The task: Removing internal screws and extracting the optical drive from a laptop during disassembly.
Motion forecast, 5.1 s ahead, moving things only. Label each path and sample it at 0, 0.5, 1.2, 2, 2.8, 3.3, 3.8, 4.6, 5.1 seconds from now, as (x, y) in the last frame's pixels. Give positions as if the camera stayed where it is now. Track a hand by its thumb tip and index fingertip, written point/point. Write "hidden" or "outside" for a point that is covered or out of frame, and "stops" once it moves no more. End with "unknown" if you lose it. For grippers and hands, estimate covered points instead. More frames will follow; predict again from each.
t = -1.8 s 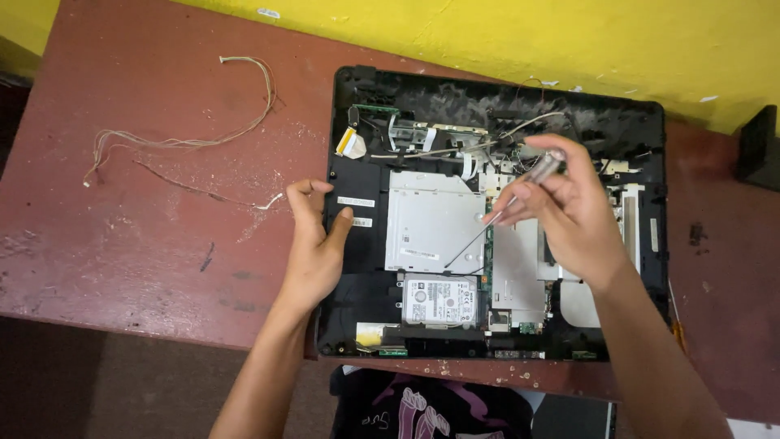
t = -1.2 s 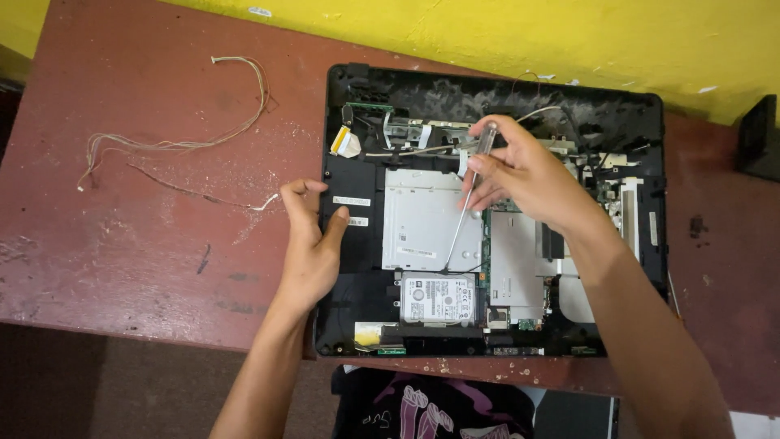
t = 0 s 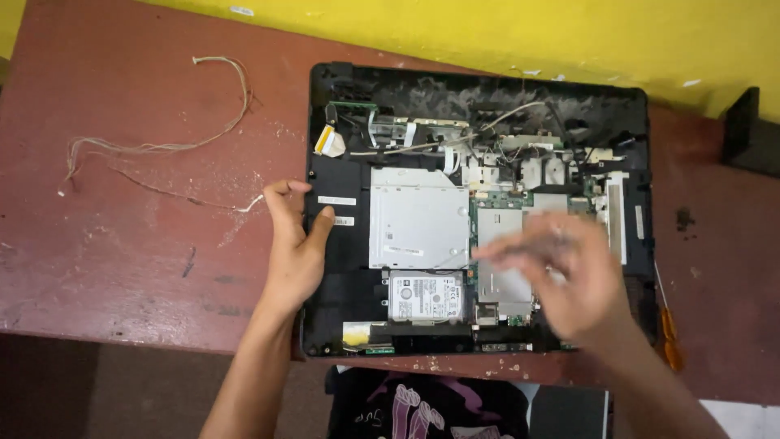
clear and blue-handled screwdriver: (524, 248) (630, 177) outside (743, 306) stops
left hand: (325, 210)/(307, 194) (324, 208)/(308, 193) (320, 216)/(288, 201) (328, 214)/(296, 195) (326, 215)/(294, 191) (323, 213)/(294, 190) (325, 214)/(298, 188) (329, 216)/(298, 187) (319, 209)/(297, 194)
right hand: (507, 264)/(493, 246) (658, 154)/(685, 121) outside (692, 309)/(701, 300) (461, 287)/(456, 249) (475, 278)/(458, 250) (439, 285)/(460, 219) (462, 268)/(470, 220) (567, 291)/(558, 263)

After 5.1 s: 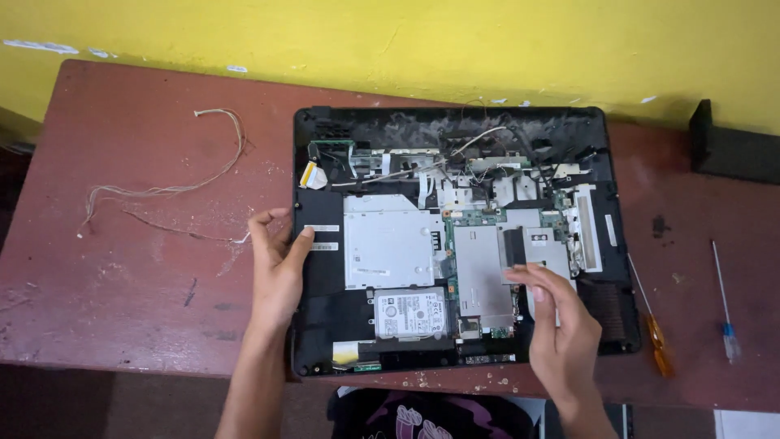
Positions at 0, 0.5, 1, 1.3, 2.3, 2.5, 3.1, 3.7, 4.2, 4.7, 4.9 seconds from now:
right hand: (536, 292)/(527, 266) (532, 312)/(501, 270) (518, 318)/(499, 269) (529, 311)/(521, 276) (413, 304)/(426, 241) (414, 298)/(437, 241) (419, 282)/(436, 235) (418, 295)/(435, 244) (417, 288)/(432, 242) (413, 287)/(438, 236) (411, 287)/(437, 238)

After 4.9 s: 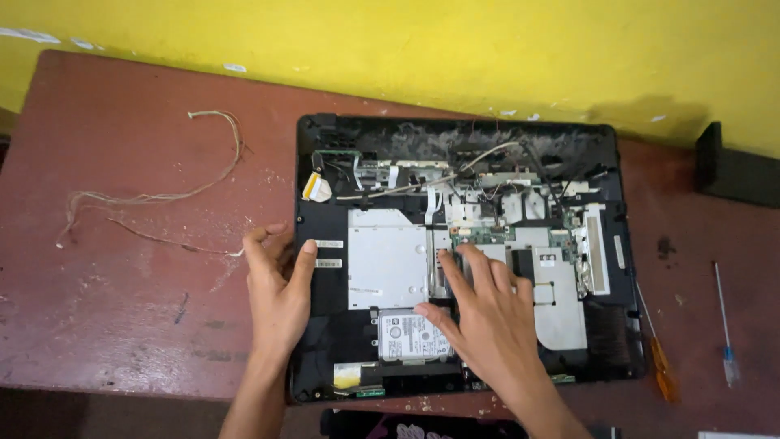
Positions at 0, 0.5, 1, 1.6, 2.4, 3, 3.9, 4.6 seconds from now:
silver optical drive: (385, 260) (387, 257) (386, 257) (384, 260) (380, 258) (379, 255) (366, 252) (349, 252)
left hand: (309, 246)/(283, 232) (307, 244)/(284, 231) (296, 243)/(276, 233) (285, 250)/(279, 237) (291, 247)/(290, 241) (288, 241)/(291, 235) (287, 240)/(279, 224) (274, 240)/(269, 225)
right hand: (418, 307)/(445, 255) (416, 322)/(442, 259) (409, 330)/(437, 264) (401, 309)/(422, 259) (403, 306)/(421, 254) (398, 309)/(409, 253) (385, 318)/(396, 262) (379, 326)/(395, 255)

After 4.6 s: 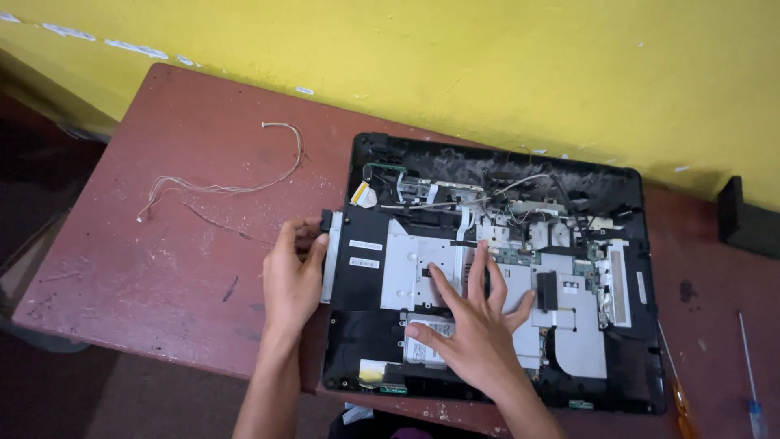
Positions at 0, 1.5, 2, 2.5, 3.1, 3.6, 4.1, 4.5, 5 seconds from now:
orange-handled screwdriver: (675, 382) (675, 382) (675, 382) (675, 382) (675, 382) (675, 382) (687, 381) (749, 389) (732, 308)
silver optical drive: (380, 262) (205, 290) (173, 285) (178, 313) stops
left hand: (321, 238)/(318, 225) (141, 330)/(113, 329) (144, 333)/(83, 337) (153, 343)/(81, 333) (202, 349)/(199, 338) (324, 327)/(301, 298) unknown
right hand: (407, 327)/(426, 266) (433, 303)/(466, 253) (442, 305)/(468, 256) (456, 319)/(424, 306) (453, 339)/(474, 276) (668, 424)/(682, 412) (676, 399)/(690, 382) (727, 416)/(755, 411) (757, 367)/(763, 374)

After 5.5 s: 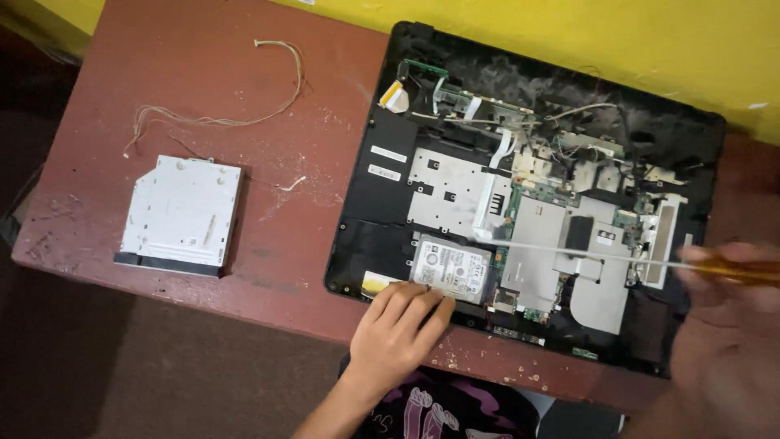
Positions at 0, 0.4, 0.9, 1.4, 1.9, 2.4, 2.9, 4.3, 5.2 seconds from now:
orange-handled screwdriver: (689, 265) (563, 249) (502, 220) (499, 217) (495, 219) (469, 228) (465, 243) (463, 253) (435, 254)
left hand: (443, 302)/(449, 299) (443, 302)/(450, 303) (443, 304)/(446, 302) (444, 308)/(444, 303) (444, 306)/(444, 301) (449, 315)/(443, 300) (453, 317)/(444, 299) (453, 320)/(443, 298) (447, 317)/(440, 297)
right hand: (741, 287)/(743, 259) (587, 246)/(635, 226) (522, 218)/(550, 183) (519, 217)/(546, 179) (512, 223)/(538, 185) (472, 235)/(483, 224) (455, 263)/(468, 234) (445, 274)/(491, 228) (454, 275)/(426, 264)

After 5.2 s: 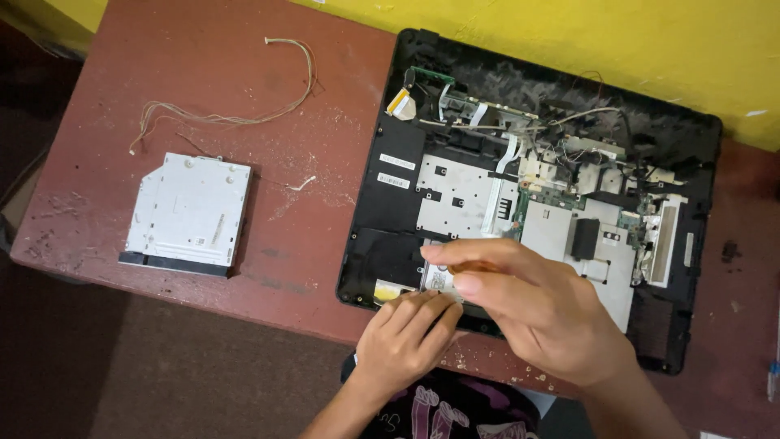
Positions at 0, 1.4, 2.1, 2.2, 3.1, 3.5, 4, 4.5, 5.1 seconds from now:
orange-handled screwdriver: (463, 267) hidden hidden (470, 260) (481, 271) (479, 277) (486, 275) (486, 248) (491, 249)
right hand: (479, 286)/(457, 278) (462, 279)/(442, 256) (488, 275)/(457, 262) (503, 271)/(475, 257) (512, 275)/(480, 254) (504, 275)/(443, 280) (490, 299)/(471, 271) (526, 249)/(491, 216) (539, 253)/(483, 240)

